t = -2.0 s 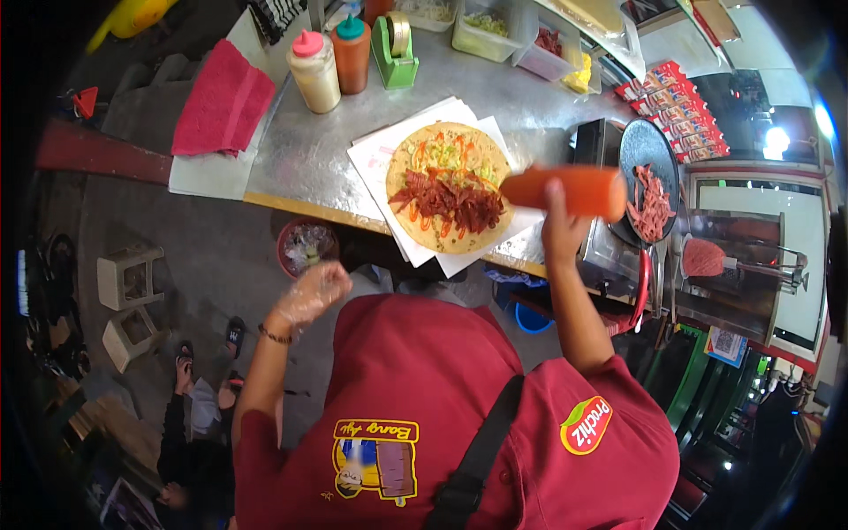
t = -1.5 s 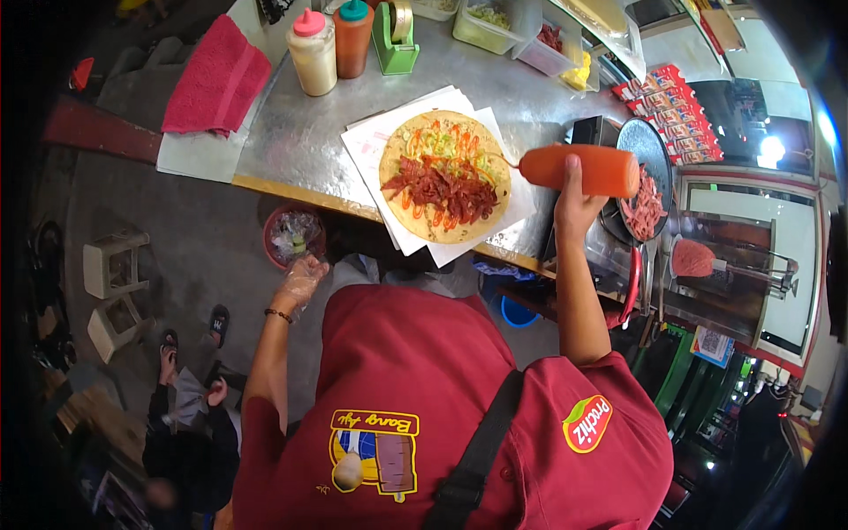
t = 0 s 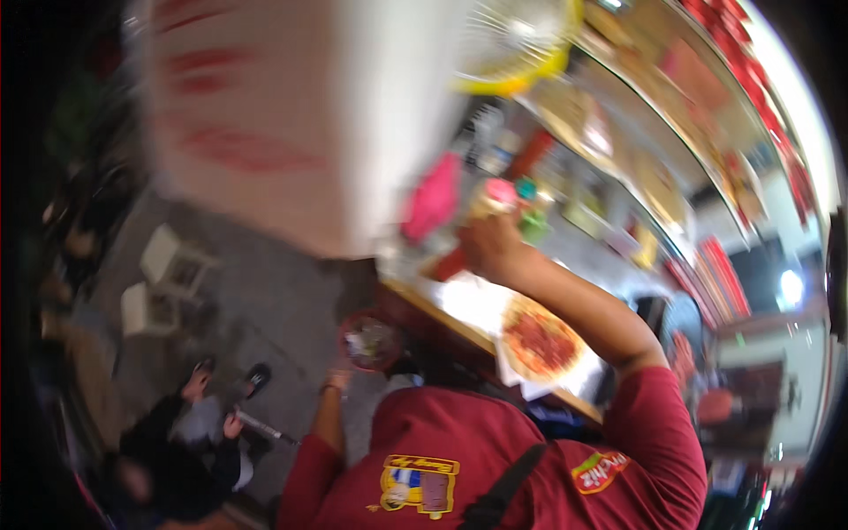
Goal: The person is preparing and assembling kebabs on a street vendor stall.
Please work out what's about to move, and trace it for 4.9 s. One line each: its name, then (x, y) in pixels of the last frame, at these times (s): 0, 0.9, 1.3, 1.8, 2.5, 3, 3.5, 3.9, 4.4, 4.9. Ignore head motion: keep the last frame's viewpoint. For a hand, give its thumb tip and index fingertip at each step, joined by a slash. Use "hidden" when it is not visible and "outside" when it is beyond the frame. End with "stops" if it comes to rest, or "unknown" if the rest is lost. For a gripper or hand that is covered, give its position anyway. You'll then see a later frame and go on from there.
sauce bottle with teal cap: (525, 196) (539, 200) (617, 288) (591, 342) (546, 236) (516, 218) stops
mayonnaise bottle with pink cap: (496, 201) (496, 201) (496, 201) (496, 201) (496, 201) (487, 195) (566, 283) (614, 349) (616, 370) (596, 352)
left hand: (348, 363)/(347, 360) (359, 373)/(364, 377) (361, 431)/(359, 424) (366, 404)/(360, 402) (366, 353)/(362, 351) (367, 424)/(366, 426) (358, 404)/(354, 403) (379, 428)/(376, 426) (394, 430)/(389, 429) (383, 432)/(382, 429)
right hand: (474, 261)/(477, 245) (563, 213)/(569, 193) (588, 283)/(588, 267) (580, 334)/(607, 326) (542, 233)/(555, 203) (522, 190)/(512, 163) (619, 215)/(627, 194) (608, 291)/(614, 279) (618, 301)/(625, 284) (600, 300)/(606, 287)

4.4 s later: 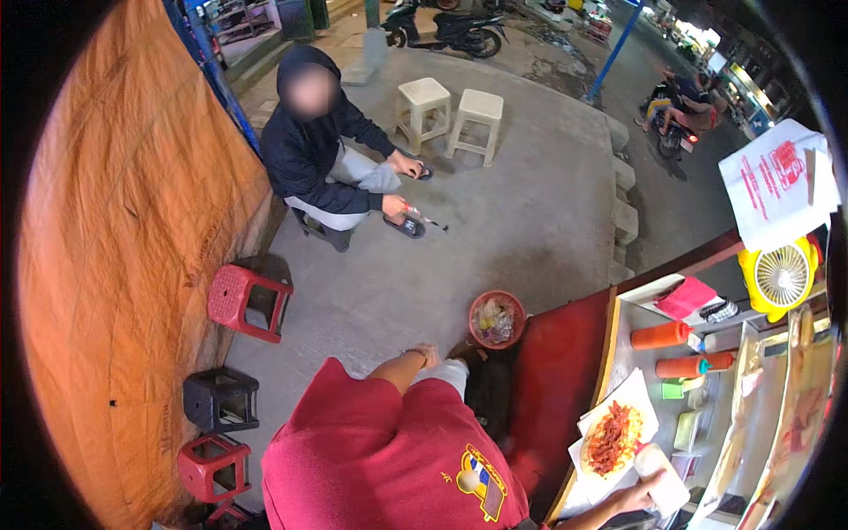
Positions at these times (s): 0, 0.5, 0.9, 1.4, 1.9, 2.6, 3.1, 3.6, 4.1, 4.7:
mayonnaise bottle with pink cap: (660, 478) (664, 456) (669, 438) (679, 451) (678, 478) (663, 500) (670, 493) (643, 435) (657, 491) (664, 478)
left hand: (439, 362)/(434, 358) (427, 352)/(427, 351) (456, 321)/(454, 323) (461, 337)/(457, 329) (480, 350)/(473, 342) (460, 348)/(462, 342) (474, 342)/(474, 339) (465, 335)/(466, 327) (466, 323)/(466, 320) (482, 320)/(479, 315)
right hand: (665, 475)/(667, 481) (660, 462)/(657, 471) (649, 467)/(649, 468) (649, 459)/(654, 469) (655, 494)/(658, 502) (647, 502)/(653, 509) (649, 499)/(650, 505) (629, 436)/(648, 444) (642, 497)/(643, 509) (656, 473)/(654, 481)

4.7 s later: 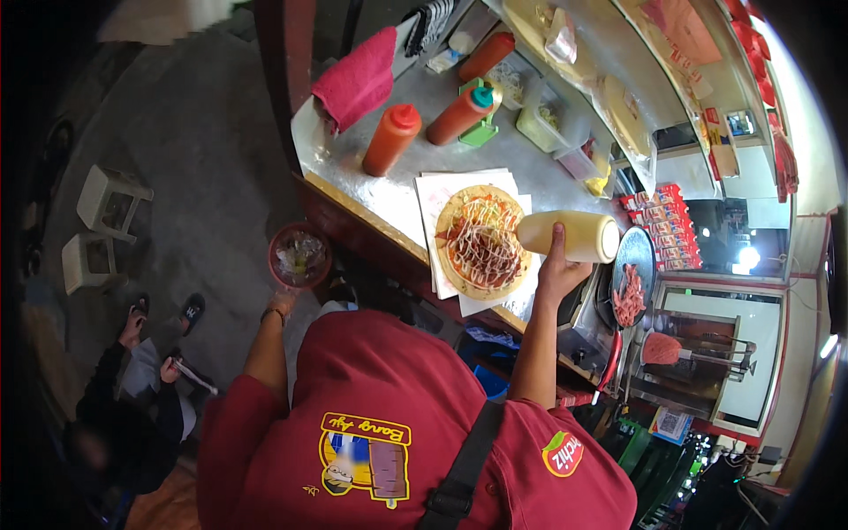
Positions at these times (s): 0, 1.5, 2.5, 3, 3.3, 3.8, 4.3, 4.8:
mayonnaise bottle with pink cap: (567, 236) (412, 82) stops
metal tongs: hidden hidden (632, 310) (631, 302) (625, 300) (636, 307) (651, 314) (642, 308)
pile of sliced meat strips: (628, 295) (628, 295) (618, 283) (618, 269) (614, 266) (620, 269) (620, 278) (620, 278)
left hand: (284, 301)/(278, 299) (287, 353)/(281, 348) (395, 339)/(390, 341) (545, 377)/(534, 371) (603, 353)/(592, 361) (535, 360)/(521, 370) (366, 361)/(362, 371) (355, 371)/(349, 375)
right hand: (552, 223)/(558, 222) (451, 339)/(438, 313) (635, 327)/(636, 322) (634, 324)/(635, 317) (626, 319)/(631, 315) (641, 320)/(640, 317) (656, 327)/(657, 324) (645, 323)/(645, 321)

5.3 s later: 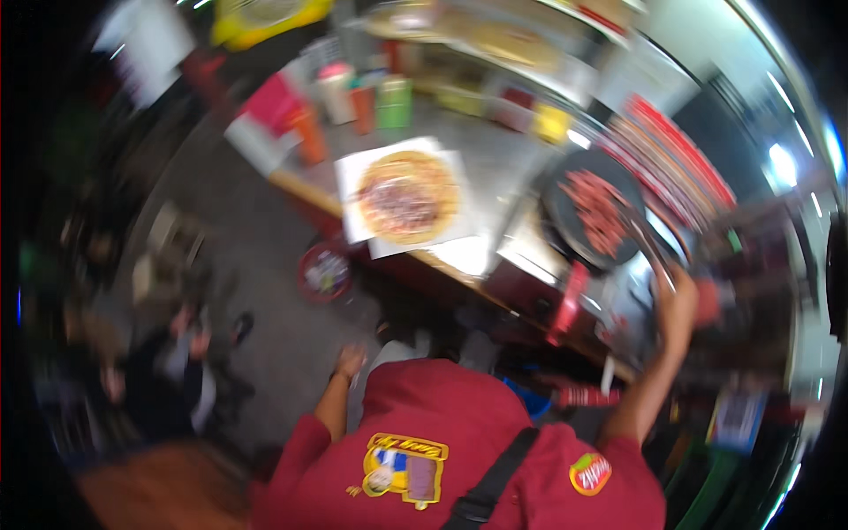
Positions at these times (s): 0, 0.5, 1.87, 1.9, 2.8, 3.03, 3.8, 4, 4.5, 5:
tortilla with kebab filling: (405, 197) (405, 197) (413, 186) stops
metal tongs: (647, 246) (620, 214) (449, 193) (451, 183) (432, 194) (446, 192) (618, 206) (621, 221) (610, 211) (633, 238)
left hand: (363, 344)/(363, 354) (348, 162)/(347, 166) (375, 185)/(375, 185) (378, 182)/(375, 184) (370, 179)/(364, 181) (377, 179)/(375, 173) (380, 221)/(381, 198) (381, 268)/(381, 255) (364, 335)/(361, 336) (352, 351)/(349, 351)
right hand: (659, 267)/(664, 271) (632, 257)/(638, 255) (471, 213)/(480, 206) (478, 197)/(487, 193) (435, 212)/(448, 220) (453, 218)/(466, 227) (620, 228)/(633, 243) (623, 240)/(636, 250) (619, 233)/(628, 232) (638, 273)/(647, 255)

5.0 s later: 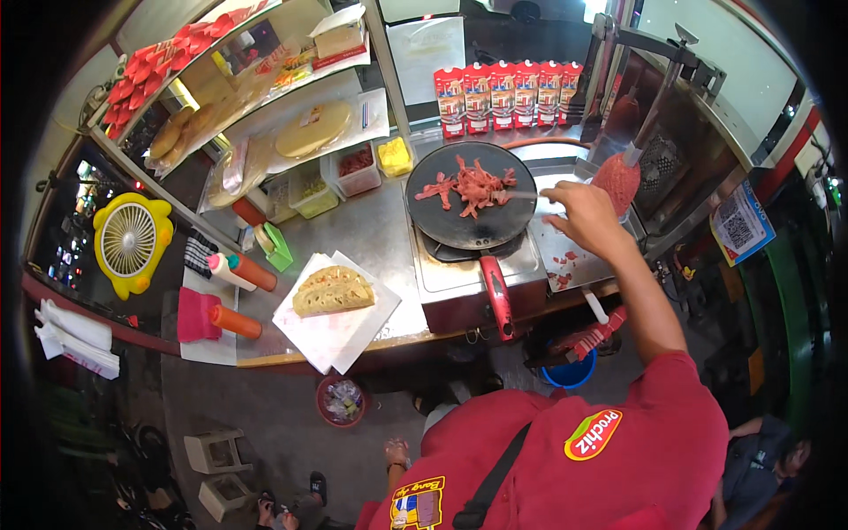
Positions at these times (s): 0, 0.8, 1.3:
metal tongs: (519, 195) (533, 187) (562, 286)
black frying pan with red handle: (470, 196) (478, 191) (523, 201)
pile of sliced meat strips: (470, 187) (474, 190) (545, 220)
left hand: (405, 438)/(404, 439) (487, 274)/(514, 281) (524, 330)/(518, 331)
right hand: (547, 218)/(544, 196) (541, 204)/(553, 205) (574, 328)/(580, 311)

